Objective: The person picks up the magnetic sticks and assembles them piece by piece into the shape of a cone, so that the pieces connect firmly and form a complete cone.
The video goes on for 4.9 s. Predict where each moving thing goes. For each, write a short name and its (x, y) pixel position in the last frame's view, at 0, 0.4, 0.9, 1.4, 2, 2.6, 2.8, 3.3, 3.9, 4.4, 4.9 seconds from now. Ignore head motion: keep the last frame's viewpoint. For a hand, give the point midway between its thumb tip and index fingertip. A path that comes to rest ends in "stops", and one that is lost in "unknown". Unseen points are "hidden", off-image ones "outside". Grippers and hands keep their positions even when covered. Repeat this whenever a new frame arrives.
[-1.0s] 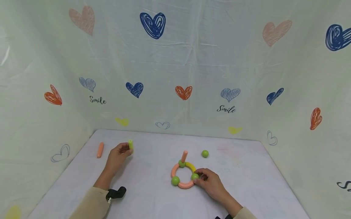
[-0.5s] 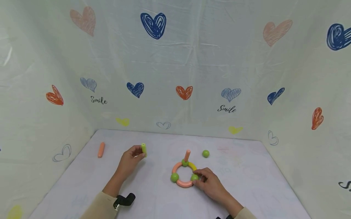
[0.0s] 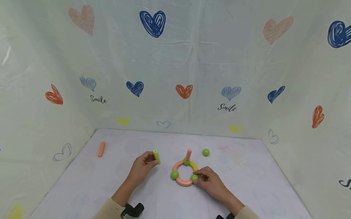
light green straight magnetic stick: (157, 157) (166, 162) (172, 163) (174, 164) (174, 164) (174, 164) (174, 164) (174, 163) (177, 158) stops
pink straight magnetic stick: (189, 155) (189, 155) (189, 155) (189, 155) (189, 155) (190, 157) (189, 158) (191, 160) (194, 164) stops
left hand: (156, 160) (164, 165) (171, 167) (173, 168) (174, 170) (173, 171) (173, 171) (171, 169) (158, 164) (123, 149) (101, 146)
right hand: (191, 180) (191, 181) (190, 181) (191, 181) (189, 182) (188, 163) (185, 164) (188, 168) (191, 172) stops

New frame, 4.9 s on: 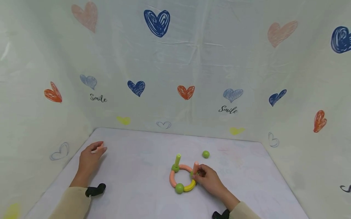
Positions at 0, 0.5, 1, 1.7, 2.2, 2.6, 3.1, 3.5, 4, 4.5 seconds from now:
pink straight magnetic stick: (101, 147) (101, 147) (101, 147) (109, 150) (111, 148) (112, 146) (120, 148) (133, 150) (155, 162) (173, 174)
left hand: (100, 146) (94, 146) (96, 149) (103, 152) (104, 151) (106, 149) (116, 150) (129, 151) (153, 165) (172, 176)

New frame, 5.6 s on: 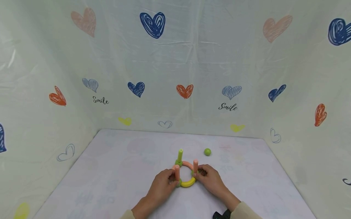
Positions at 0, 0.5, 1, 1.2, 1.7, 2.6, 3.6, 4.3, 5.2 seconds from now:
green magnetic ball: (207, 152) (207, 152) (207, 152) (207, 152) (207, 152) (207, 152) (207, 152) (201, 150) (186, 146)
right hand: (193, 174) (192, 178) (191, 180) (191, 180) (196, 175) (206, 147) (206, 153) (199, 152) (185, 147)

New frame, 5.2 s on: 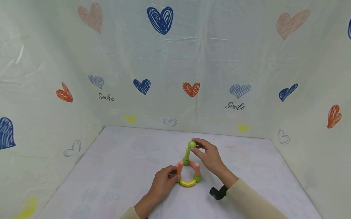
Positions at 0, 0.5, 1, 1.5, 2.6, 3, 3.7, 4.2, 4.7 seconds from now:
green magnetic ball: (192, 145) (190, 147) (189, 151) (187, 154) (187, 156) stops
left hand: (178, 175) (179, 175) (179, 174) (180, 172) (180, 173) (179, 165) (185, 153) (188, 157) (190, 157)
right hand: (190, 146) (188, 148) (187, 152) (185, 155) (184, 157) (193, 160) (196, 172) (194, 173) (193, 172)

